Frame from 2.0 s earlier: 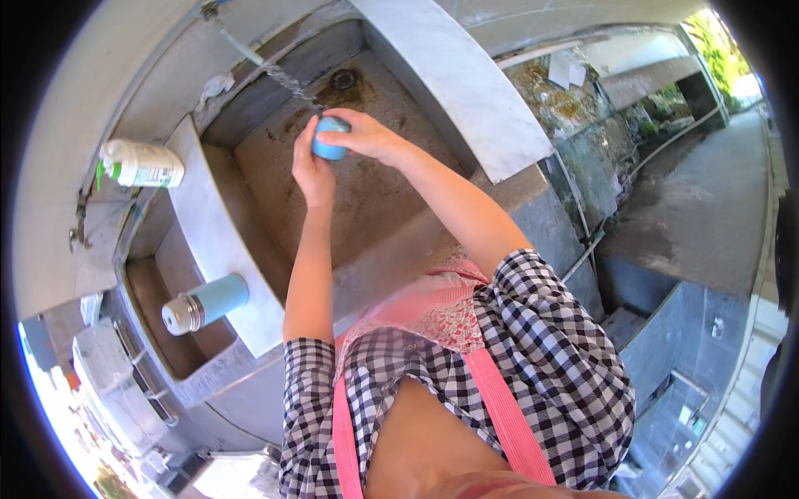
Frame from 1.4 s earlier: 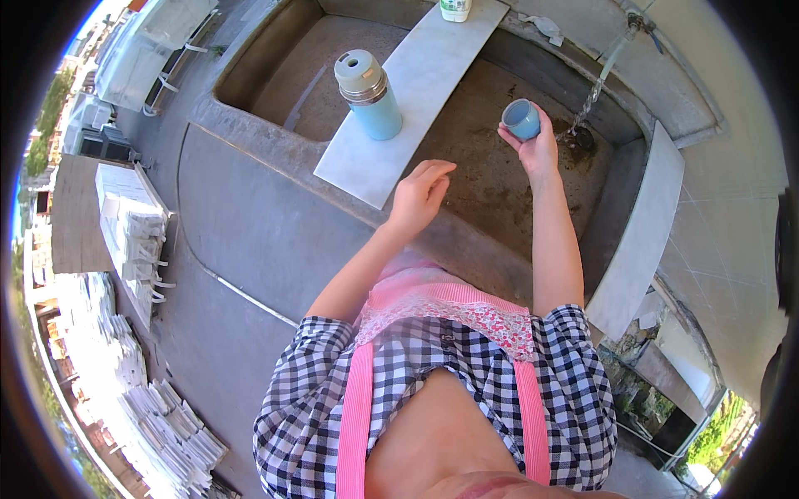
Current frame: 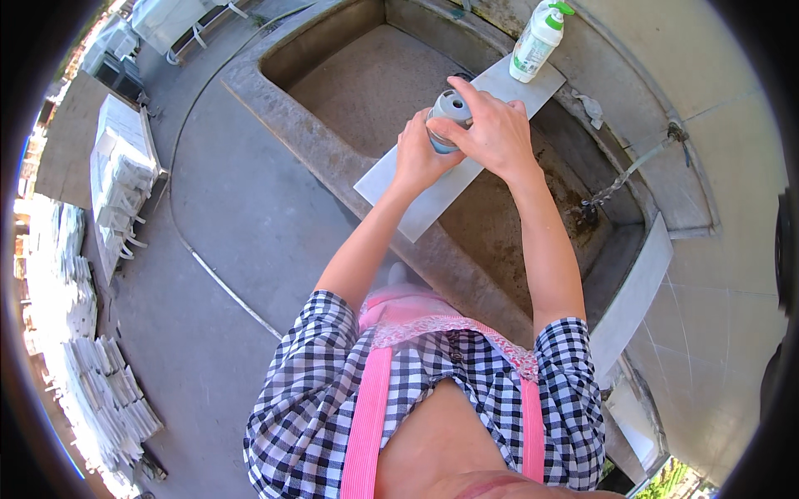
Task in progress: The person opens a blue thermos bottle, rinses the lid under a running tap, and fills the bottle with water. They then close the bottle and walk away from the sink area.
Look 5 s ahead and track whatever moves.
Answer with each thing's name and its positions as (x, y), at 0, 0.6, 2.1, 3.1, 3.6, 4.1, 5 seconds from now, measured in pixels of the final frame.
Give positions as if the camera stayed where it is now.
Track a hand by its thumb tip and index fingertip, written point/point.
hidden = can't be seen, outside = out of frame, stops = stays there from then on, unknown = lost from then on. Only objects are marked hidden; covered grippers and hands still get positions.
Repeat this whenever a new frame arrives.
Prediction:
blue thermos bottle: (444, 137) (450, 135) (498, 59) (530, 70) (534, 70) (537, 70) (532, 86)
grey thermos stopper lid: (454, 107) (450, 107) (534, 24) (537, 10) (541, 9) (542, 8) (541, 17)
left hand: (464, 155)/(440, 114) (465, 156)/(443, 112) (518, 64)/(502, 32) (544, 44)/(528, 46) (548, 43)/(532, 45) (552, 39)/(538, 44) (543, 57)/(536, 54)
right hand: (439, 129)/(461, 90) (448, 125)/(446, 90) (581, 34)/(575, 8) (569, 40)/(560, 11) (566, 35)/(560, 12) (568, 36)/(561, 12) (552, 33)/(561, 22)

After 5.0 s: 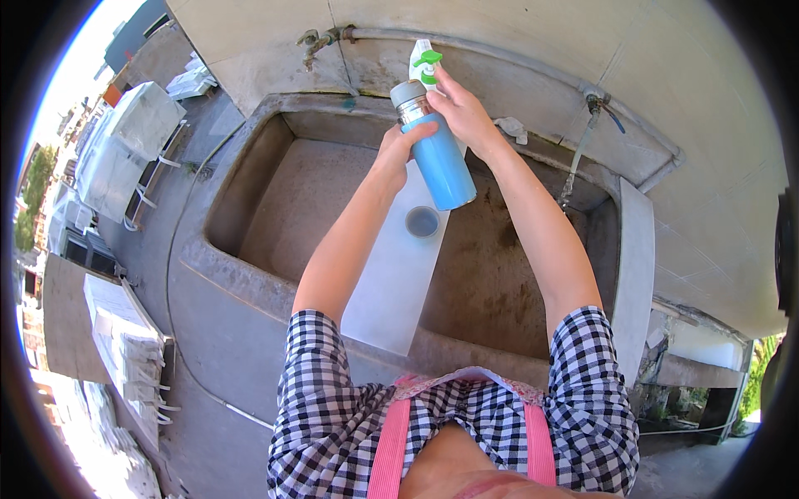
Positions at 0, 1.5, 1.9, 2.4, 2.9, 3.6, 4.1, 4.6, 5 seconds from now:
blue thermos bottle: (438, 160) (546, 235) (537, 235) (525, 264) (462, 275) (351, 301) (339, 292) (353, 290) (346, 291)
grey thermos stopper lid: (408, 94) (559, 184) (551, 190) (527, 213) (452, 219) (320, 241) (321, 232) (339, 242) (333, 245)
left hand: (433, 127)/(428, 120) (562, 221)/(555, 205) (555, 221)/(549, 205) (539, 244)/(523, 217) (480, 258)/(441, 219) (356, 278)/(313, 246) (342, 249)/(309, 249) (373, 282)/(350, 231) (355, 271)/(312, 263)
right hand: (429, 96)/(434, 73) (571, 188)/(564, 179) (565, 193)/(557, 184) (540, 226)/(540, 207) (477, 230)/(462, 205) (328, 253)/(315, 235) (327, 258)/(324, 227) (358, 271)/(321, 239) (330, 269)/(331, 242)

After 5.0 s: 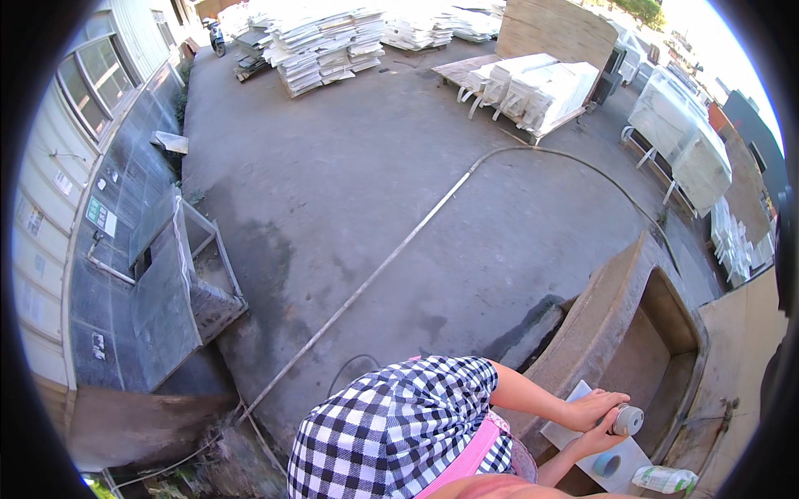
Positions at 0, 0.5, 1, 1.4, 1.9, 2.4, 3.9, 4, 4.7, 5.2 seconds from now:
blue thermos bottle: (592, 413) (589, 418) (586, 420) (586, 420) (587, 417) (587, 413) (592, 429) stops
left hand: (605, 429)/(628, 400) (625, 430)/(645, 398) (625, 435)/(642, 411) (631, 431)/(643, 413) (631, 427)/(636, 424) (631, 427)/(635, 423) (634, 406)/(635, 416) stops
right hand: (617, 412)/(627, 414) (618, 422)/(629, 417) (619, 424)/(644, 416) (627, 431)/(644, 425) (653, 428)/(651, 403) (613, 447)/(627, 437) (615, 432)/(627, 420) (601, 435)/(617, 429) (626, 420)/(627, 413) (611, 432)/(620, 422)

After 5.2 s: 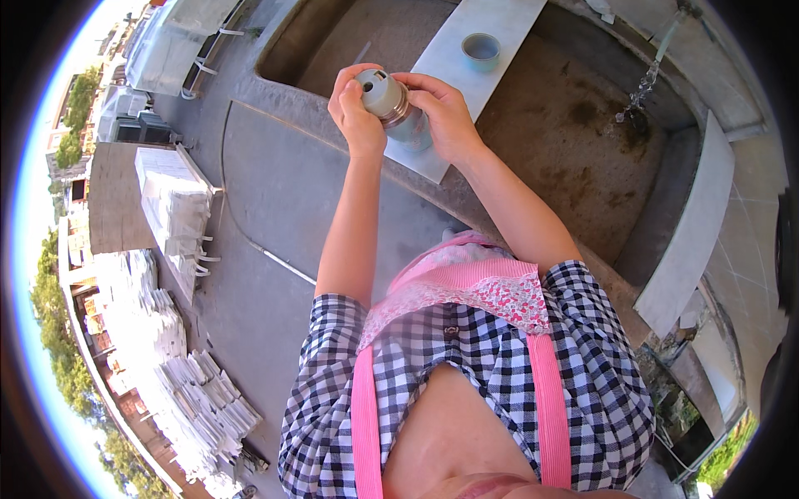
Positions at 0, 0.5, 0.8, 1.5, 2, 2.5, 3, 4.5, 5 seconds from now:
blue thermos bottle: (406, 126) (412, 130) (411, 123) (421, 129) (432, 102) (429, 107) (446, 94) (433, 106) (433, 104)
grey thermos stopper lid: (380, 92) (381, 93) (384, 88) (389, 89) (401, 68) (412, 69) (432, 59) (418, 64) (417, 61)
left hand: (351, 87)/(375, 73) (356, 83)/(384, 73) (366, 73)/(400, 69) (376, 100)/(367, 88) (378, 54)/(411, 50) (386, 53)/(415, 46) (405, 49)/(430, 41) (389, 53)/(415, 43) (390, 54)/(416, 45)
right hand: (406, 94)/(392, 82) (407, 95)/(395, 85) (415, 89)/(405, 80) (415, 80)/(398, 81) (422, 102)/(437, 67) (447, 74)/(436, 58) (460, 79)/(452, 56) (446, 82)/(435, 55) (447, 75)/(434, 54)

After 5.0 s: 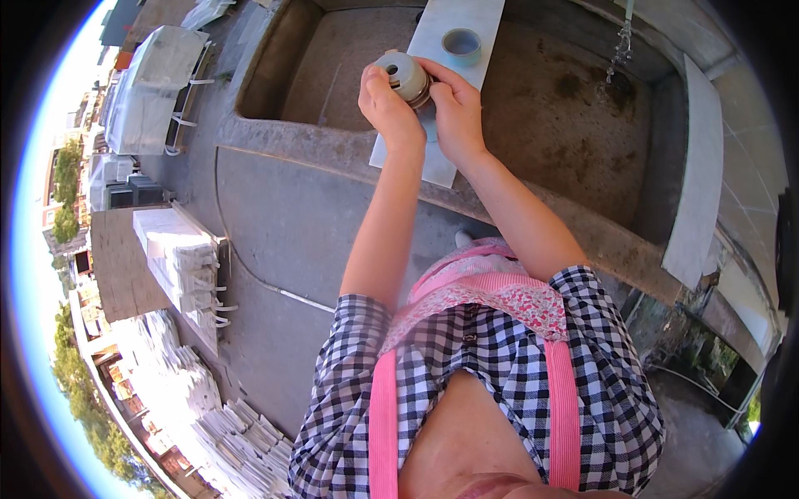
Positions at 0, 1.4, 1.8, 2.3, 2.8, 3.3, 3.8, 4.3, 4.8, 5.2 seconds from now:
grey thermos stopper lid: (399, 75) (398, 72) (400, 70) (408, 63) (427, 54) (425, 52) (425, 58) (417, 58) (289, 90) (361, 92)
left hand: (372, 73)/(394, 59) (373, 60)/(406, 46) (421, 72)/(382, 52) (438, 72)/(400, 49) (450, 68)/(407, 41) (449, 54)/(403, 51) (427, 84)/(432, 47) (441, 42)/(403, 53) (263, 90)/(290, 65) (322, 86)/(366, 59)
right hand: (432, 82)/(414, 64) (400, 55)/(388, 59) (424, 52)/(408, 55) (428, 97)/(419, 57) (449, 95)/(418, 57) (439, 97)/(420, 54) (432, 97)/(411, 55) (429, 97)/(412, 65) (416, 87)/(415, 47) (446, 69)/(442, 5)

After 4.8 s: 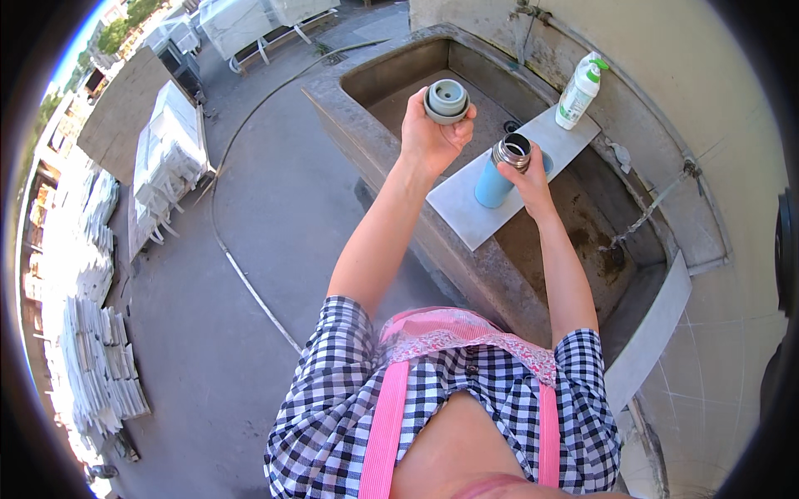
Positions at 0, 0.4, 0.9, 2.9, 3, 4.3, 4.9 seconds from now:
grey thermos stopper lid: (447, 102) (494, 142) (458, 159) (456, 154) (463, 158) (618, 249) (630, 245)
left hand: (431, 86)/(464, 91) (476, 119)/(513, 128) (435, 134)/(463, 138) (432, 124)/(448, 142) (442, 129)/(454, 151) (620, 225)/(616, 240) (632, 221)/(632, 236)
right hand: (499, 166)/(514, 142) (540, 167)/(560, 131) (464, 183)/(459, 140) (454, 166)/(439, 139) (461, 173)/(444, 149) (624, 266)/(634, 242) (630, 249)/(643, 231)

